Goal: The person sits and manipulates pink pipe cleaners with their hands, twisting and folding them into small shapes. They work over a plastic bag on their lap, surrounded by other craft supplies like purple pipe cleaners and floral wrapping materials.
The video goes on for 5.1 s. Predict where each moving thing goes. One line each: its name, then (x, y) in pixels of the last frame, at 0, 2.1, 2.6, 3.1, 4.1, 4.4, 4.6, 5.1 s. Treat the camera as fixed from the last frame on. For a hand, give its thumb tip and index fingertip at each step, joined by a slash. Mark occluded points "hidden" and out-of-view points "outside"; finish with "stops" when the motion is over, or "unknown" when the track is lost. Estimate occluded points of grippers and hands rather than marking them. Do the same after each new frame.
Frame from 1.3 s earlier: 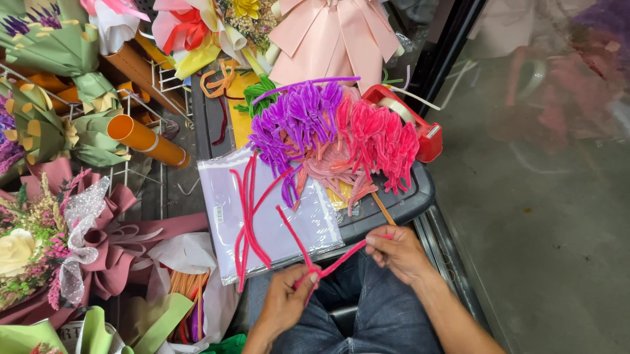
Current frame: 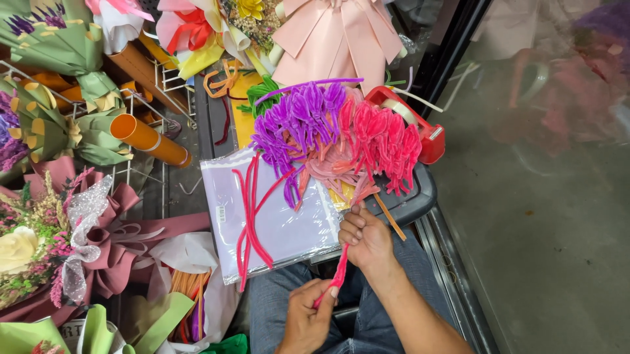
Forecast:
hot pink pipe cleaner petal: (339, 276) (331, 271) (328, 269) (323, 267) (335, 256) (324, 263) (319, 255) (330, 259)
left hand: (335, 287)/(345, 288) (325, 277)/(332, 276) unknown
right hand: (357, 205)/(356, 211) (333, 270)/(330, 275) unknown

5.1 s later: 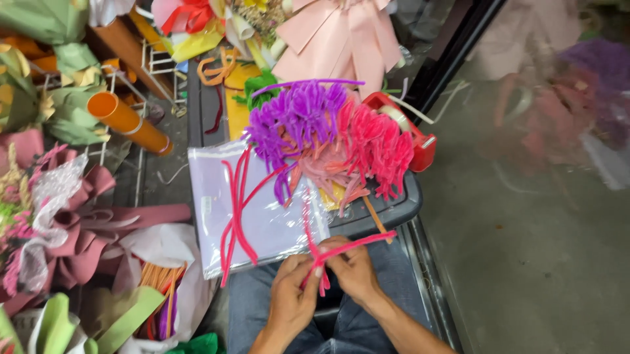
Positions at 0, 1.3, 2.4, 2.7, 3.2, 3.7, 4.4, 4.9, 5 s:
hot pink pipe cleaner petal: (319, 260) (320, 258) (319, 255) (318, 258) (318, 255) (312, 251) (323, 239) (318, 241) (315, 242)
left hand: (318, 268)/(324, 262) (309, 276)/(312, 286) (313, 269)/(319, 290) (313, 274)/(316, 288) (313, 272)/(315, 285) (308, 267)/(316, 275) (322, 261)/(327, 276) (315, 257)/(323, 269) (313, 257)/(322, 269)
right hand: (323, 252)/(315, 252) (311, 259)/(317, 268) (314, 256)/(315, 261) (313, 261)/(318, 265) (312, 260)/(312, 261) (314, 263)/(312, 262) (326, 252)/(329, 252) (315, 248)/(315, 253) (311, 250)/(312, 255)

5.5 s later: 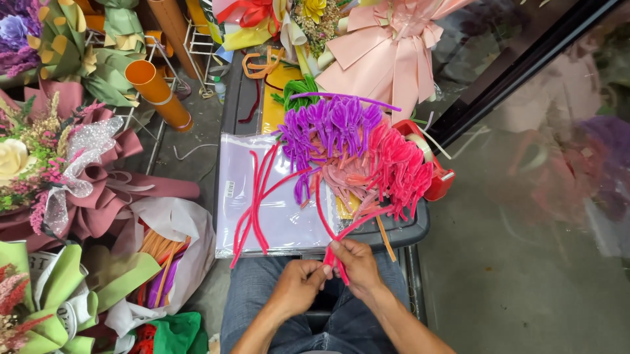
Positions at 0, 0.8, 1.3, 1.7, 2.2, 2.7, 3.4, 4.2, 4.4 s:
left hand: (329, 267)/(331, 281) (328, 267)/(331, 284) (323, 264)/(332, 274) (324, 269)/(317, 289) (319, 266)/(317, 285) (320, 262)/(322, 277) (322, 272)/(324, 286) (325, 261)/(333, 274) (322, 264)/(327, 278)
right hand: (332, 243)/(329, 257) (332, 252)/(328, 256) (323, 256)/(323, 256) (326, 248)/(327, 258) (331, 262)/(328, 258) (328, 263)/(332, 264) (335, 271)/(333, 267) (325, 255)/(328, 251) (322, 256)/(325, 253)

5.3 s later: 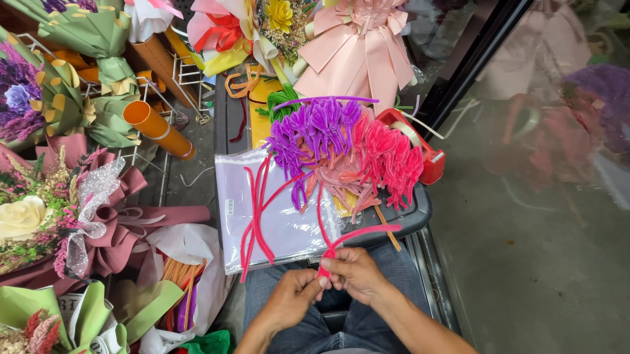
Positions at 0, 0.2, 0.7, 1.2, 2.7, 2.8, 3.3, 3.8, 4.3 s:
hot pink pipe cleaner petal: (328, 257) (320, 252) (322, 253) (324, 250) (322, 241) (325, 243) (326, 245) (324, 252) (328, 254)
left hand: (326, 279)/(329, 291) (317, 271)/(322, 284) (319, 271)/(327, 280) (325, 263)/(337, 268) (329, 254)/(337, 249) (331, 255)/(339, 268) (320, 252)/(329, 267) (322, 231)/(320, 252) (328, 231)/(323, 255)
right hand: (321, 263)/(323, 267) (320, 260)/(324, 254) (335, 244)/(326, 249) (331, 246)/(330, 244) (332, 255)/(319, 252) (331, 259)/(319, 269) (330, 263)/(328, 276) (329, 268)/(328, 285) (330, 269)/(327, 286)

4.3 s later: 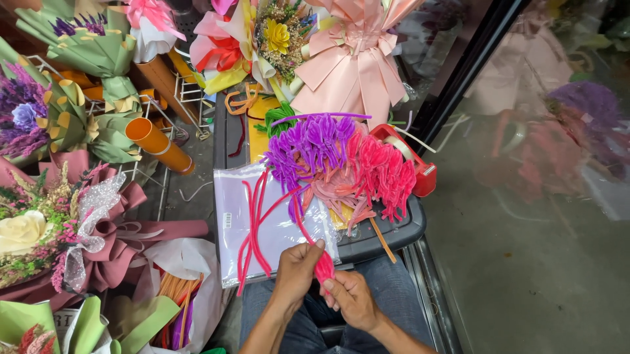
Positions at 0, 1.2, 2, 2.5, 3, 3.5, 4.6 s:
left hand: (323, 242)/(318, 266) (328, 253)/(314, 280) (319, 242)/(304, 271) (296, 232)/(308, 211) (316, 262)/(325, 250) (327, 271)/(327, 255) (328, 275)/(325, 264)
right hand: (326, 280)/(323, 297) (319, 284)/(320, 301) (328, 275)/(328, 291) (331, 279)/(333, 298) (336, 266)/(334, 283) (331, 265)/(324, 280) (323, 275)/(326, 291)

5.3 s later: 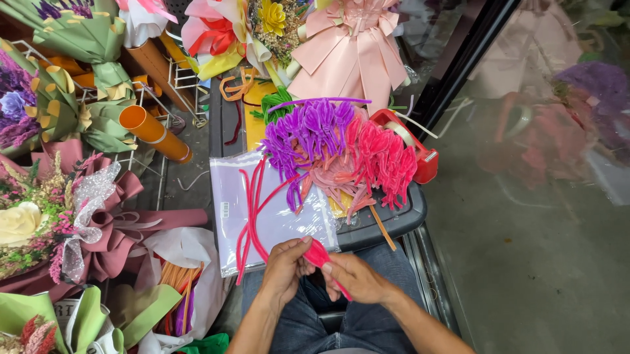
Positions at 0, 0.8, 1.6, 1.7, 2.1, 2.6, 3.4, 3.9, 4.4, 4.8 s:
hot pink pipe cleaner petal: (318, 257) (327, 269) (336, 260) (337, 256) (321, 242) (343, 268) (325, 254) (338, 256) (329, 255) (338, 265)
left hand: (312, 238)/(315, 251) (338, 277)/(341, 265) (328, 266)/(337, 256) (323, 261)/(330, 256) (313, 246)/(316, 246) (331, 267)/(337, 269) (316, 257)/(320, 255) (329, 261)/(336, 254) (325, 259)/(329, 257) (325, 254)/(333, 257)
right hand: (324, 267)/(329, 281) (334, 270)/(348, 282) (339, 266)/(350, 277) (336, 259)/(341, 271) (339, 255)/(337, 248) (346, 245)/(343, 245) (359, 245)/(353, 233) (339, 248)/(342, 261) (332, 261)/(337, 235) (334, 258)/(343, 277)

